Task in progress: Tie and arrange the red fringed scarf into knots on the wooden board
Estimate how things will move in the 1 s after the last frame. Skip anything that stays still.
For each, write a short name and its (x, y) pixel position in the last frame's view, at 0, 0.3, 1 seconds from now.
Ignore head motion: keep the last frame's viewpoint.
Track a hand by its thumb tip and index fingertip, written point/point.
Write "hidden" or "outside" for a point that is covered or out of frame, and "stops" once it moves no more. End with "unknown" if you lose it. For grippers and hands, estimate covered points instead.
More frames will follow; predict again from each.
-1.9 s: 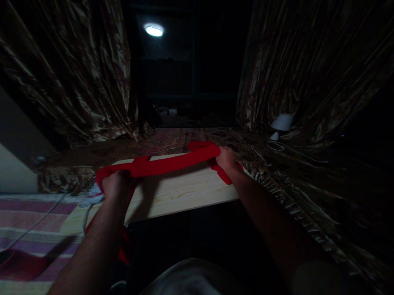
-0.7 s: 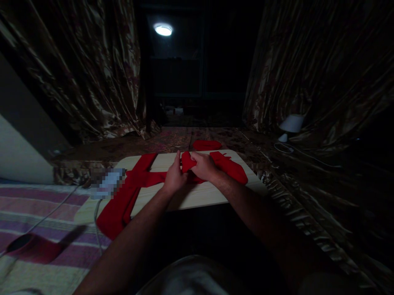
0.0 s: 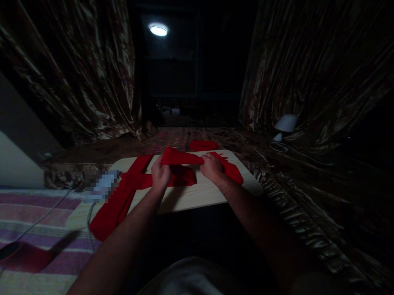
red fringed scarf: (183, 159) (185, 159) (178, 167)
right hand: (204, 165)/(201, 160) (208, 158)/(205, 154) (192, 169)/(181, 160)

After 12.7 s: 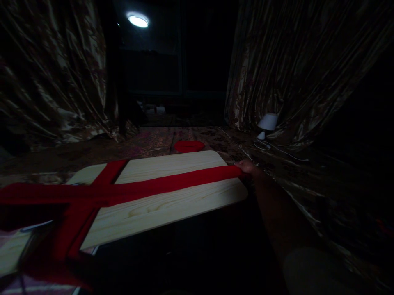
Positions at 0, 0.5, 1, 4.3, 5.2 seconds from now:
red fringed scarf: (154, 187) (154, 187) (145, 188) (146, 189) (142, 190)
right hand: (234, 165)/(237, 170) (236, 165)/(237, 170) (218, 162)/(218, 161) (168, 175)/(168, 177) (147, 185)/(146, 182)

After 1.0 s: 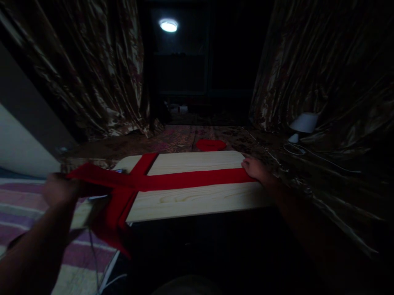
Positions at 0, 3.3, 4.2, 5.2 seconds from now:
left hand: (86, 179)/(72, 178) (78, 191)/(76, 184) (149, 178)/(149, 178) (153, 178)/(150, 180)
right hand: (242, 163)/(242, 163) (193, 171)/(192, 173) (173, 178)/(173, 175) (189, 178)/(192, 176)

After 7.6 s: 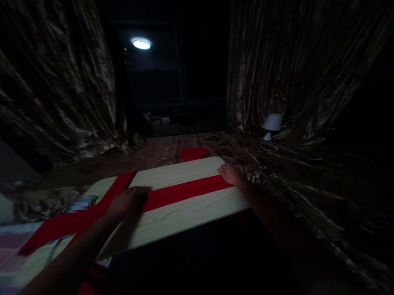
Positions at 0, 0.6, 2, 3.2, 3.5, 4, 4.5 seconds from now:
red fringed scarf: (171, 194) (173, 194) (179, 191) (191, 187) (187, 188) (180, 189) (181, 189)
left hand: (144, 197)/(144, 192) (169, 199)/(166, 188) (182, 197)/(175, 185) (183, 196)/(176, 184) (174, 200)/(170, 182) (133, 202)/(125, 194) (132, 193)/(128, 195)
right hand: (218, 169)/(219, 168) (188, 190)/(189, 179) (201, 179)/(201, 172) (217, 181)/(215, 173) (197, 183)/(197, 175) (185, 187)/(187, 178) (184, 188)/(187, 179)

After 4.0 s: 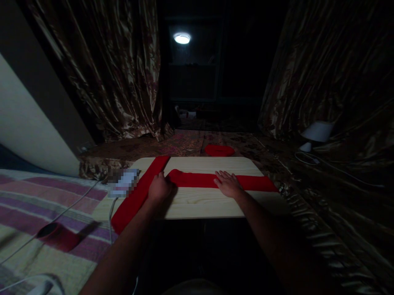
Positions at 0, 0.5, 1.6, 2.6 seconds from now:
left hand: (170, 181)/(164, 173) (170, 174)/(165, 175) (168, 176)/(163, 177) (178, 185)/(181, 170)

